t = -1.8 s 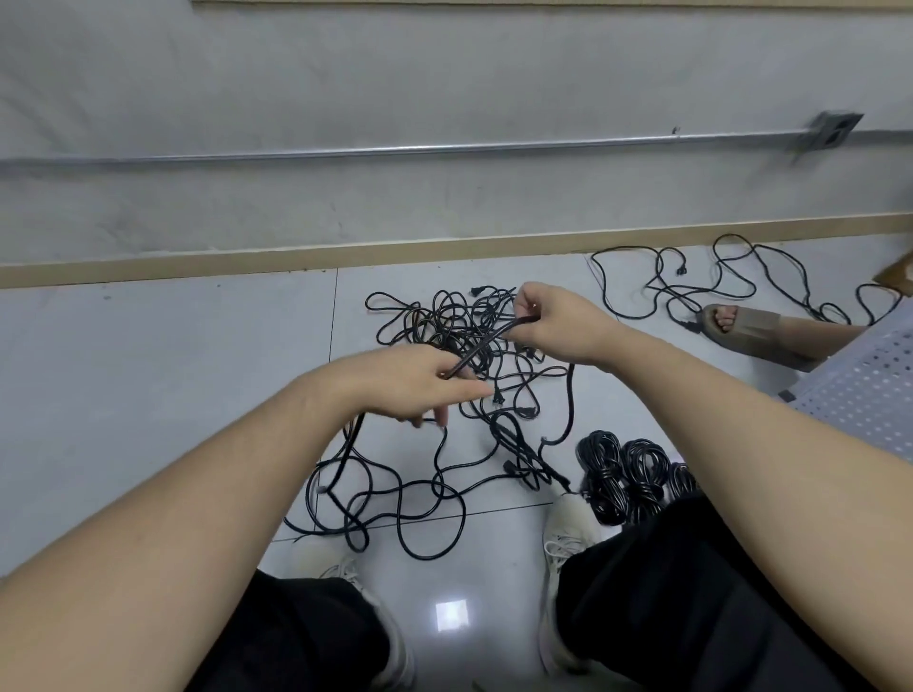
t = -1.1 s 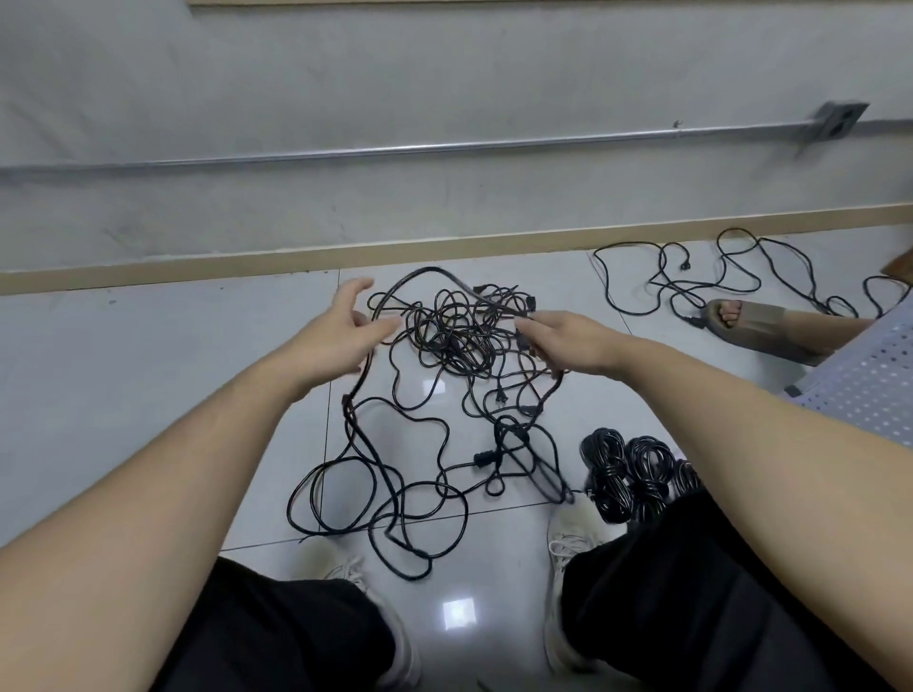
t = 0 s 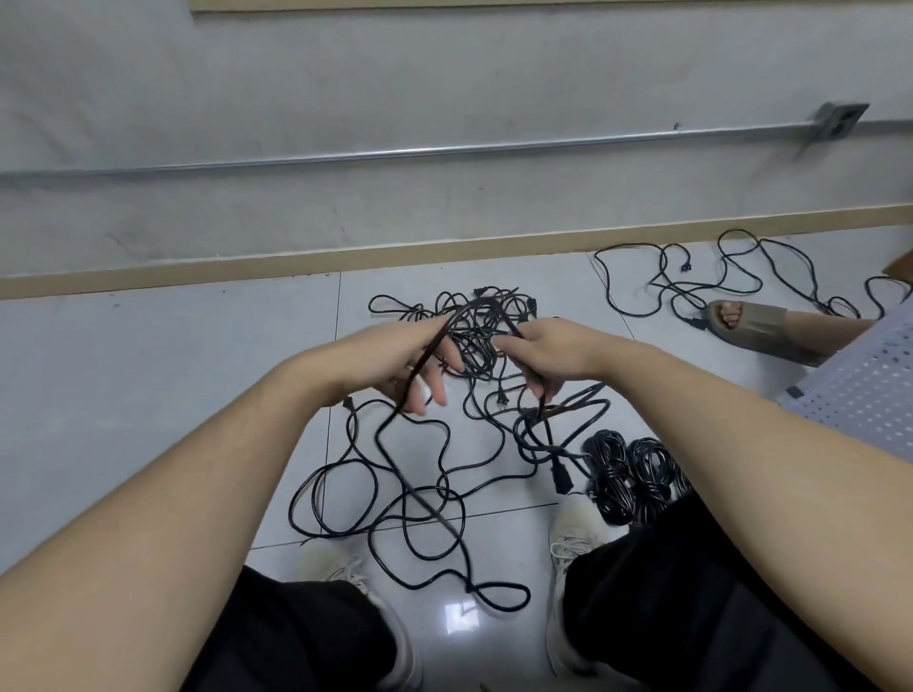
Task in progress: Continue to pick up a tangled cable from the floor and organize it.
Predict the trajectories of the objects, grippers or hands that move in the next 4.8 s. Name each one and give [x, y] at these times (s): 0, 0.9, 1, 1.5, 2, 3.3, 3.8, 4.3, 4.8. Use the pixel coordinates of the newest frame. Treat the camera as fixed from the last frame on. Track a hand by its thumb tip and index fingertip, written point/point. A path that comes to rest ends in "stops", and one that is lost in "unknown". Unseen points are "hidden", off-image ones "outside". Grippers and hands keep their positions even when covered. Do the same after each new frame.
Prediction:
long black power cable: [445, 331] [465, 345] [483, 411] [468, 378] [483, 389] [499, 374] [503, 353] [483, 371] [483, 379]
left hand: [445, 323]/[455, 371] [434, 363]/[467, 352] [478, 350]/[483, 361] [470, 306]/[465, 339] [415, 371]/[451, 351] [500, 395]/[515, 369] [517, 353]/[516, 352] [500, 349]/[515, 360] [490, 371]/[499, 369]
right hand: [493, 336]/[522, 362] [486, 346]/[506, 367] [482, 349]/[494, 368] [488, 378]/[491, 359] [514, 328]/[512, 331] [545, 286]/[553, 293] [535, 281]/[529, 279] [513, 340]/[504, 322] [509, 354]/[502, 345]

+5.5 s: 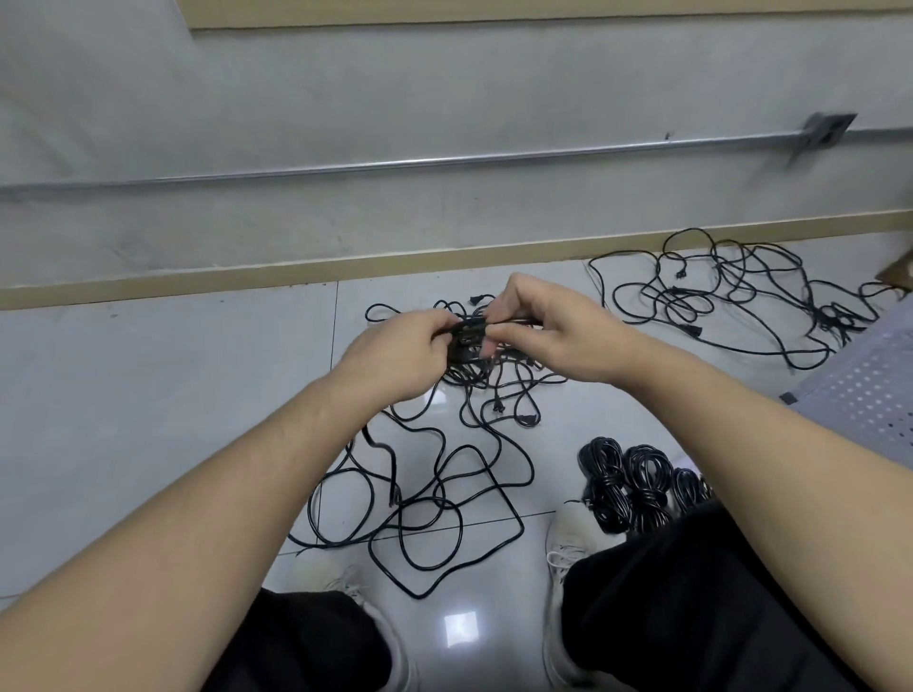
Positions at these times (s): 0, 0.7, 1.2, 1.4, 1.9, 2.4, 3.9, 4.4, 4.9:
long black power cable: [464, 340] [455, 367] [472, 372] [482, 394] [449, 361] [446, 405] [454, 337] [476, 357] [472, 405]
left hand: [445, 333]/[468, 333] [435, 366]/[440, 365] [465, 358]/[471, 370] [474, 368]/[480, 376] [397, 347]/[404, 362] [351, 387]/[382, 381] [438, 305]/[451, 313] [479, 309]/[494, 292] [438, 307]/[453, 311]
right hand: [492, 332]/[503, 332] [513, 288]/[516, 304] [530, 294]/[524, 291] [476, 366]/[473, 374] [557, 325]/[559, 345] [600, 314]/[599, 318] [484, 347]/[457, 322] [478, 329]/[482, 332] [528, 311]/[541, 319]

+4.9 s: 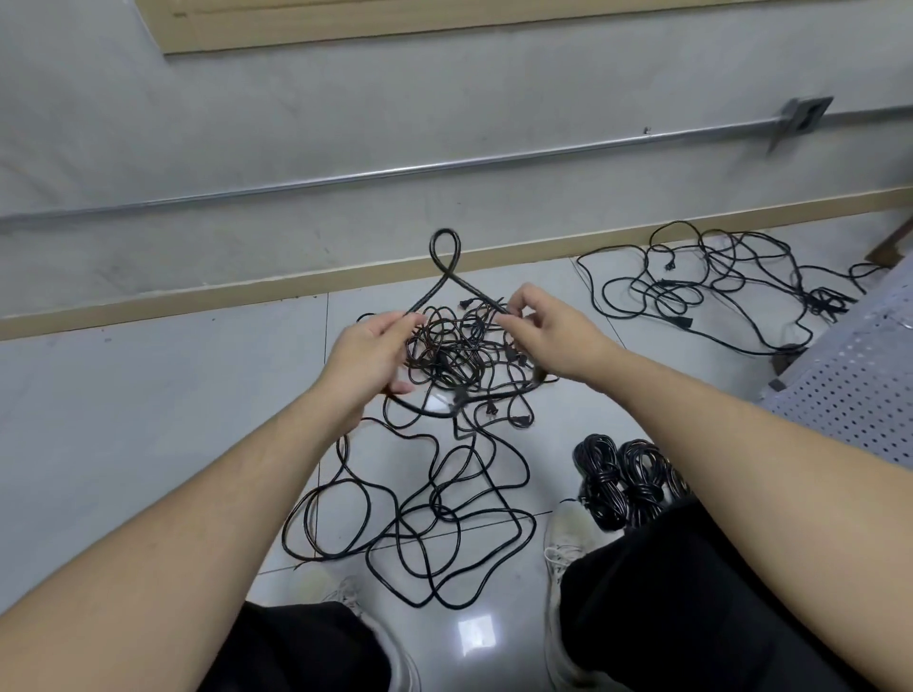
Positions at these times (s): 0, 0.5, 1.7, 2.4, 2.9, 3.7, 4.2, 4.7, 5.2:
long black power cable: [449, 411] [441, 424] [447, 380] [421, 337] [370, 333] [449, 317] [483, 321] [491, 349] [391, 325]
left hand: [410, 316]/[426, 318] [359, 335]/[370, 337] [391, 278]/[411, 308] [395, 279]/[410, 289] [322, 259]/[334, 265] [449, 326]/[454, 336] [475, 319]/[488, 336] [510, 336]/[506, 367] [358, 256]/[379, 275]
right hand: [500, 314]/[514, 321] [522, 279]/[522, 299] [480, 290]/[465, 317] [426, 359]/[435, 354] [442, 365]/[462, 387] [493, 298]/[519, 279] [521, 253]/[516, 294] [541, 243]/[547, 283] [422, 349]/[431, 391]

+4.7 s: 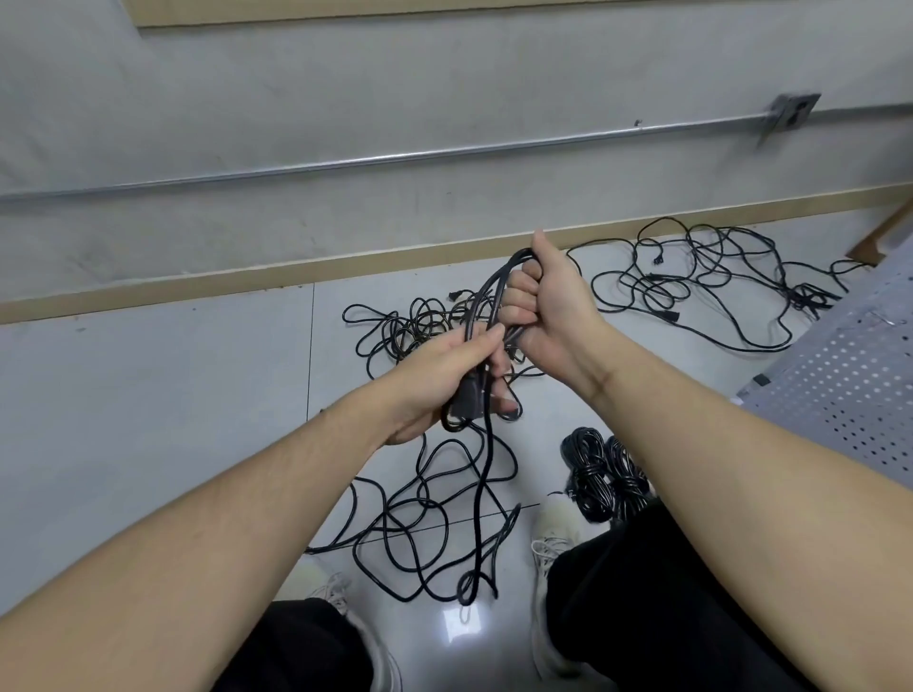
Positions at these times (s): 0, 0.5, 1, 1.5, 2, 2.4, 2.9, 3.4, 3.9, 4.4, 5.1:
long black power cable: [482, 342] [380, 317] [406, 329] [456, 326] [464, 315] [477, 325] [361, 272] [365, 296] [447, 327] [468, 318] [493, 328]
left hand: [502, 330]/[497, 361] [345, 245]/[368, 265] [400, 272]/[408, 336] [474, 330]/[463, 364] [476, 305]/[490, 329] [508, 357]/[486, 355] [395, 252]/[395, 247] [379, 304]/[381, 313] [469, 334]/[456, 363] [477, 321]/[471, 375] [519, 397]/[527, 377]
right hand: [535, 235]/[541, 276] [412, 342]/[420, 385] [458, 308]/[452, 328] [467, 282]/[517, 283] [523, 248]/[508, 276] [534, 239]/[521, 265] [419, 335]/[420, 354] [437, 370]/[453, 378] [485, 290]/[515, 301] [534, 255]/[517, 271] [540, 232]/[531, 229]

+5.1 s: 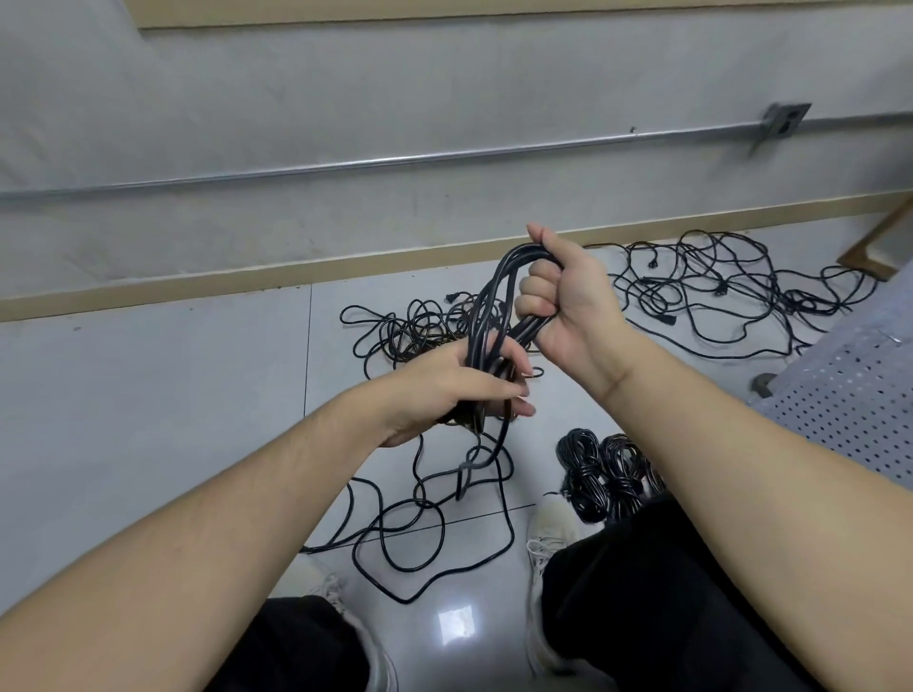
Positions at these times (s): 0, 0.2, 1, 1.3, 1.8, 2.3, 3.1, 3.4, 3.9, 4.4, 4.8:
long black power cable: [492, 328] [489, 328] [320, 277] [334, 282] [423, 301] [472, 329] [476, 327] [496, 336] [446, 303] [325, 288] [374, 286]
left hand: [517, 395]/[525, 375] [517, 373]/[523, 366] [355, 264]/[350, 267] [356, 287]/[361, 291] [431, 304]/[429, 336] [483, 350]/[466, 380] [485, 344]/[470, 374] [516, 364]/[498, 384] [472, 307]/[470, 330] [353, 274]/[358, 295] [395, 305]/[386, 320]
right hand: [538, 235]/[529, 232] [534, 236]/[526, 243] [448, 386]/[477, 396] [466, 347]/[491, 361] [484, 281]/[505, 304] [515, 260]/[511, 278] [523, 247]/[518, 274] [538, 229]/[552, 265] [490, 334]/[454, 334] [443, 416]/[470, 423] [480, 311]/[494, 336]

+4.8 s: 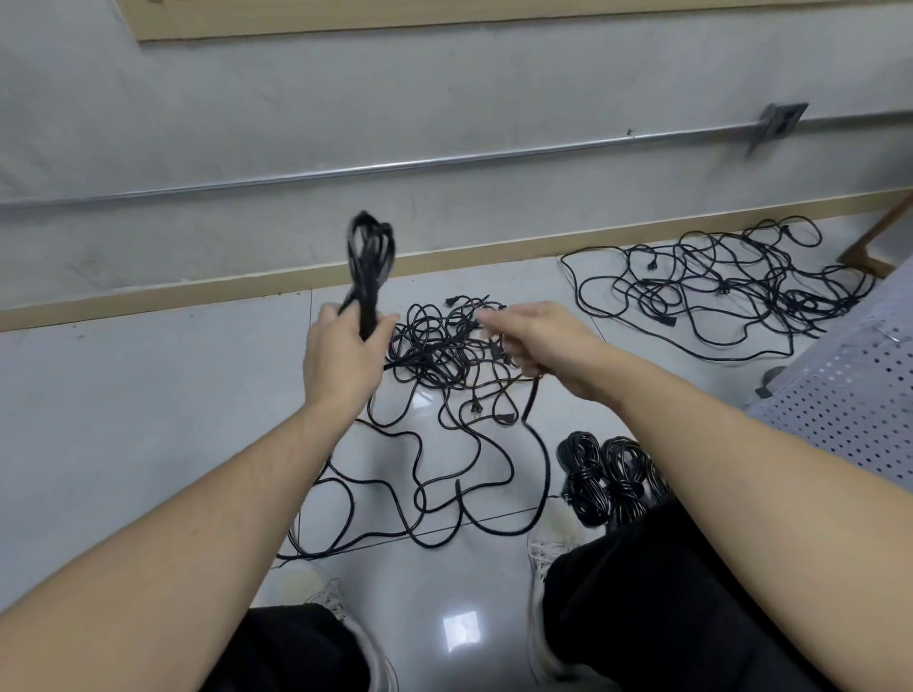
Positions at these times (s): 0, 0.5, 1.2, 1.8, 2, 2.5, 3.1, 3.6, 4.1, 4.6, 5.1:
long black power cable: [368, 293] [463, 333] [469, 338] [468, 333] [403, 298] [312, 280] [446, 320] [468, 340] [474, 335] [431, 306] [347, 285]
left hand: [390, 311]/[381, 326] [488, 363]/[458, 385] [496, 385]/[457, 384] [508, 385]/[488, 372] [451, 311]/[434, 308] [342, 310]/[352, 292] [463, 349]/[439, 372] [491, 371]/[452, 394] [507, 359]/[480, 380] [463, 304]/[469, 334] [385, 269]/[388, 272]
right hand: [474, 316]/[488, 341] [498, 263]/[511, 300] [504, 254]/[485, 279] [508, 277]/[474, 303] [455, 382]/[435, 403] [439, 365]/[472, 379] [483, 275]/[482, 303] [480, 262]/[502, 259] [496, 244]/[504, 299] [491, 270]/[443, 315] [443, 382]/[475, 400]

